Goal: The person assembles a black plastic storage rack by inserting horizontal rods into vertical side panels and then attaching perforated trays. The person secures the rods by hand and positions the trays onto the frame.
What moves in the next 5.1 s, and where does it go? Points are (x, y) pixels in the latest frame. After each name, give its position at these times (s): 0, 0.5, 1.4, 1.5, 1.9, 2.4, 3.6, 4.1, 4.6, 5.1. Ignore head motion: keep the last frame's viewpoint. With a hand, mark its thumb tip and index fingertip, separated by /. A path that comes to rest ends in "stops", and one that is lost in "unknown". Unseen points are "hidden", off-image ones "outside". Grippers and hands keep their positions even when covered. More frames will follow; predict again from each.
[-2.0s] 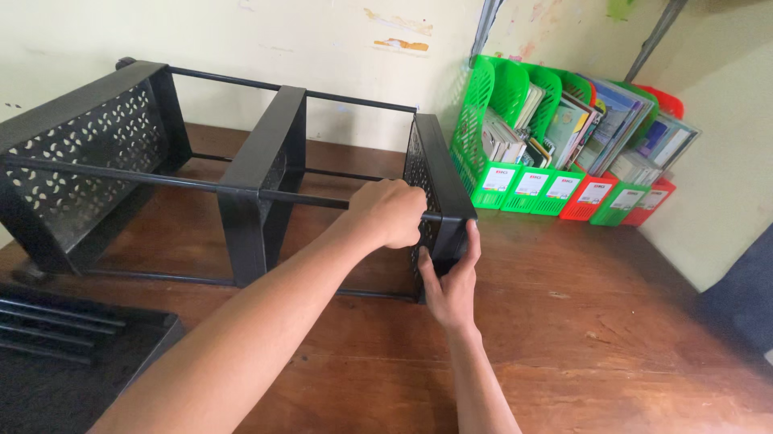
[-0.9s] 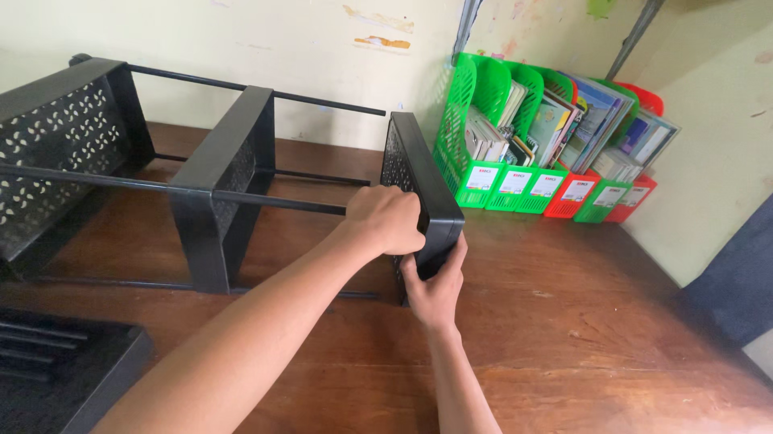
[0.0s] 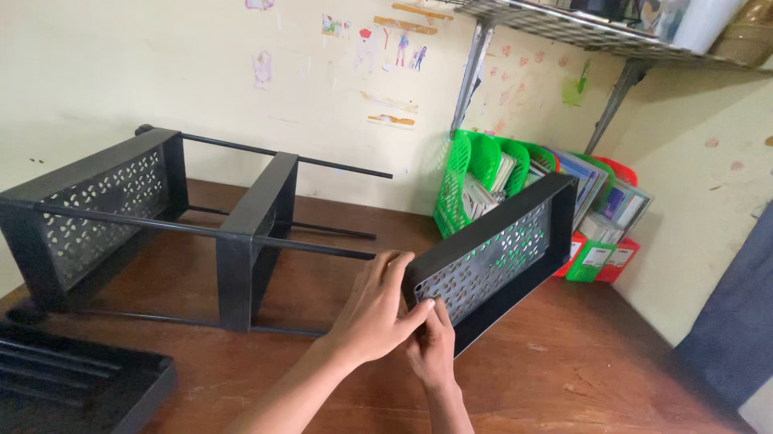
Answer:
black perforated plastic tray: (493, 263) (379, 255) (360, 247) (359, 243) (327, 251) (301, 248) (348, 301) (351, 291) (401, 258) (393, 241)
left hand: (429, 303)/(409, 252) (306, 318)/(304, 297) (281, 317)/(287, 317) (282, 319)/(287, 318) (287, 330)/(276, 302) (294, 327)/(273, 300) (237, 312)/(239, 308) (237, 308)/(248, 303) (294, 339)/(295, 315) (271, 322)/(258, 298)
right hand: (411, 328)/(411, 315) (342, 360)/(338, 351) (374, 349)/(381, 340) (379, 346)/(383, 337) (396, 330)/(398, 323) (343, 369)/(353, 335) (442, 316)/(437, 317) (463, 323)/(468, 294) (350, 349)/(357, 318) (395, 326)/(395, 307)

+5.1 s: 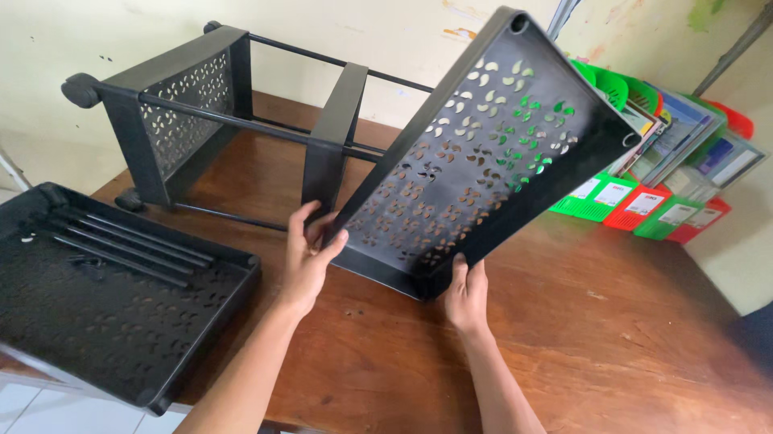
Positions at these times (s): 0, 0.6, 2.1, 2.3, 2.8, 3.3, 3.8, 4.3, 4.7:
black perforated plastic tray: (473, 166) (442, 177) (369, 174) (365, 193) (416, 215) (414, 218) (415, 218) (456, 163) (471, 167)
left hand: (345, 233)/(331, 210) (359, 250)/(353, 223) (346, 252)/(314, 212) (357, 261)/(349, 237) (310, 225)/(287, 210) (307, 227)/(303, 223) (289, 218)/(296, 219) (354, 251)/(344, 232) (359, 250)/(341, 219)
right hand: (462, 253)/(461, 235) (468, 249)/(470, 235) (454, 273)/(491, 228) (423, 283)/(433, 253) (481, 259)/(489, 250) (501, 253)/(501, 250) (537, 273)/(525, 226) (449, 259)/(444, 235) (496, 246)/(505, 216)

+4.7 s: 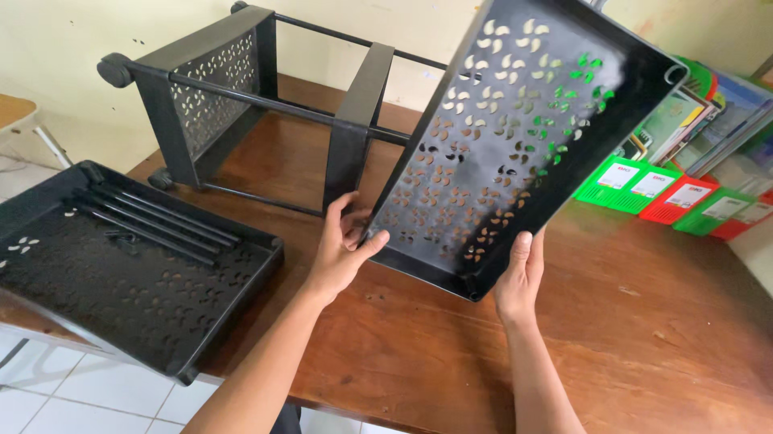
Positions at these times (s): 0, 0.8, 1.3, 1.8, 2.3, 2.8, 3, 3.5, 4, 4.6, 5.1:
black perforated plastic tray: (501, 151) (450, 156) (462, 161) (458, 153) (418, 176) (436, 191) (430, 193) (364, 170) (195, 181) (123, 241) (131, 250)
left hand: (382, 234)/(365, 202) (370, 222)/(364, 195) (371, 221)/(365, 197) (374, 232)/(356, 194) (376, 239)/(362, 200) (369, 241)/(363, 201) (364, 243)/(357, 208) (317, 255)/(311, 226) (138, 256)/(143, 244) (6, 280)/(40, 307) (31, 288)/(44, 325)
right hand: (525, 235)/(535, 204) (453, 270)/(471, 236) (458, 265)/(465, 257) (458, 255)/(467, 238) (472, 252)/(478, 235) (458, 266)/(464, 255) (460, 268)/(462, 254) (453, 233)/(447, 219) (312, 199)/(307, 183) (235, 206)/(245, 206) (241, 207)/(251, 211)

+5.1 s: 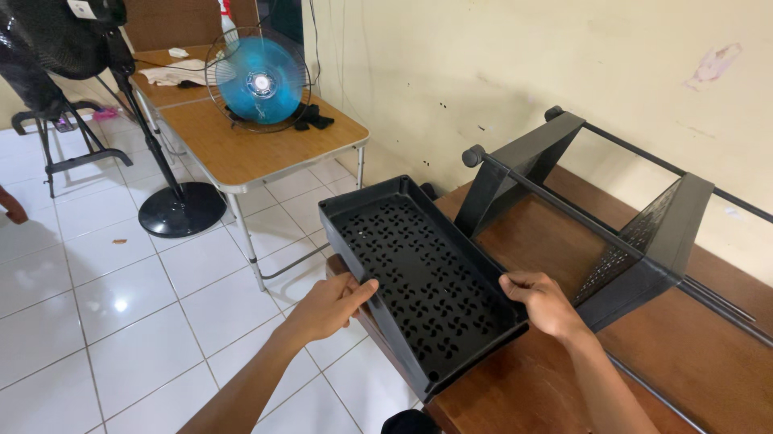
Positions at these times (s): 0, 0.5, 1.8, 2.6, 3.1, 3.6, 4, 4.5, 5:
black perforated plastic tray: (419, 275) (422, 277) (427, 277) (434, 279) (440, 264) (416, 267) stops
left hand: (374, 279)/(358, 301) (341, 214)/(312, 195) (342, 208)/(337, 206) (356, 211)/(341, 188) (431, 248)/(435, 235) (488, 278)/(495, 256) (592, 299)/(607, 271) (643, 311)/(672, 268) (658, 323)/(686, 279)
right hand: (502, 278)/(500, 279) (504, 283)/(506, 274) (513, 281)/(516, 272) (519, 278)/(519, 267) (511, 269)/(518, 256) (530, 279)/(532, 258) (650, 319)/(652, 306) (726, 365)/(756, 331) (752, 363)/(760, 344)

